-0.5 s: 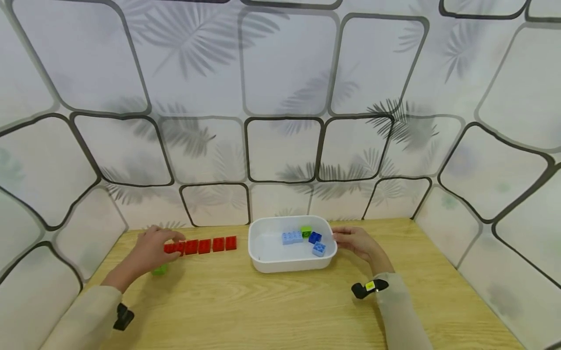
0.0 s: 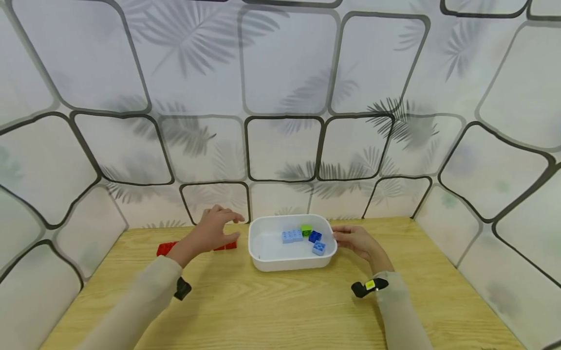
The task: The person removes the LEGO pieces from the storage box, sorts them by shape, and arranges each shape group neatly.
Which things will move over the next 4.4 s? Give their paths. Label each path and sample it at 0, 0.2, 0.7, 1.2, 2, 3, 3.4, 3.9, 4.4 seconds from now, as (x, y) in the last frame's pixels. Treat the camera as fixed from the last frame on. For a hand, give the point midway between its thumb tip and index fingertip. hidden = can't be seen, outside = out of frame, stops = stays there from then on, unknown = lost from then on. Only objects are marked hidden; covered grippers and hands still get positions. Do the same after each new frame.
light blue square LEGO brick: (288, 236) (288, 236) (288, 236) (288, 236) (286, 236) (284, 240) (283, 235) (271, 220) (230, 225)
left hand: (242, 229) (262, 225) (287, 225) (291, 234) (289, 238) (286, 243) (285, 236) (274, 222) (232, 226)

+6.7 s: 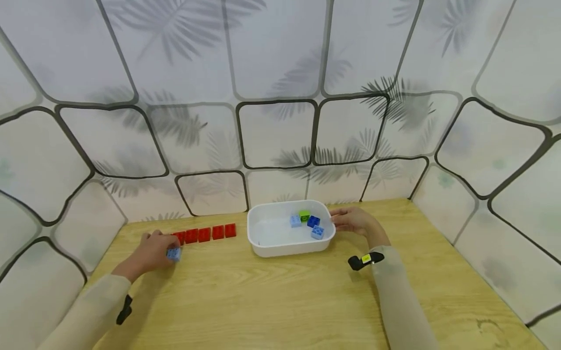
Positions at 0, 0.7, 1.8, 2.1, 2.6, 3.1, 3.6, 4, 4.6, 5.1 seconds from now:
left hand: (178, 257) (179, 256) (261, 208) (286, 207) (297, 215) (297, 223) (298, 226) (296, 227) (297, 227) (294, 214)

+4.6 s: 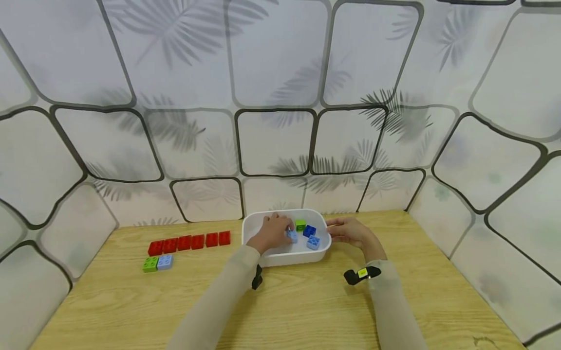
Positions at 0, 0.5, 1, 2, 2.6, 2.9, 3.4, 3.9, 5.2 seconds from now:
light blue square LEGO brick: (292, 235) (290, 222) (254, 218) (192, 233) (182, 247) (182, 253) stops
left hand: (293, 236) (290, 222) (255, 219) (193, 233) (184, 249) (183, 254) stops

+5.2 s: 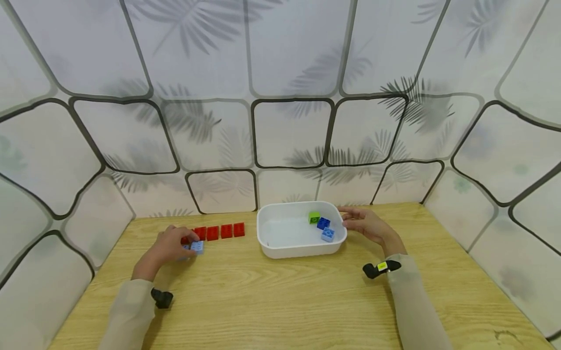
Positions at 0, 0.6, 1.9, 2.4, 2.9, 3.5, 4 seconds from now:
left hand: (198, 249) (199, 245) (325, 220) (330, 225) (332, 231) stops

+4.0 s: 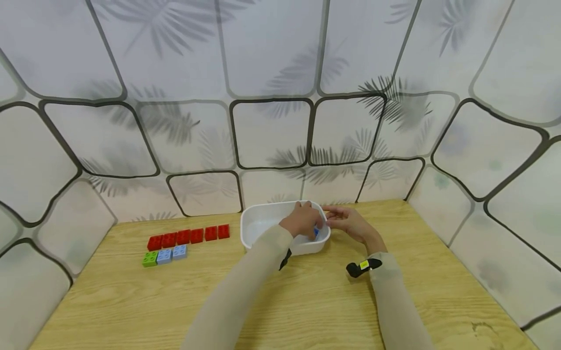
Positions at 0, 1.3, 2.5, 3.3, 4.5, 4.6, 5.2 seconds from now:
light blue square LEGO brick: (316, 231) (302, 219) (211, 238) (202, 248) (194, 249) stops
left hand: (317, 233) (301, 221) (208, 241) (199, 250) (190, 251) stops

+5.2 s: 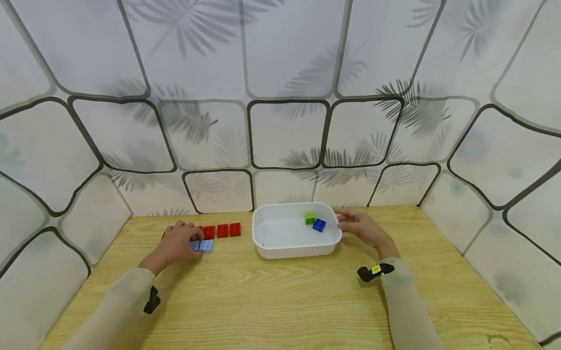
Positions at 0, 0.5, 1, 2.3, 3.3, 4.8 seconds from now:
dark blue square LEGO brick: (319, 225) (319, 225) (319, 225) (320, 224) (319, 227) (263, 204)
left hand: (203, 247) (216, 234) (268, 217) (324, 225) (320, 227) (266, 205)

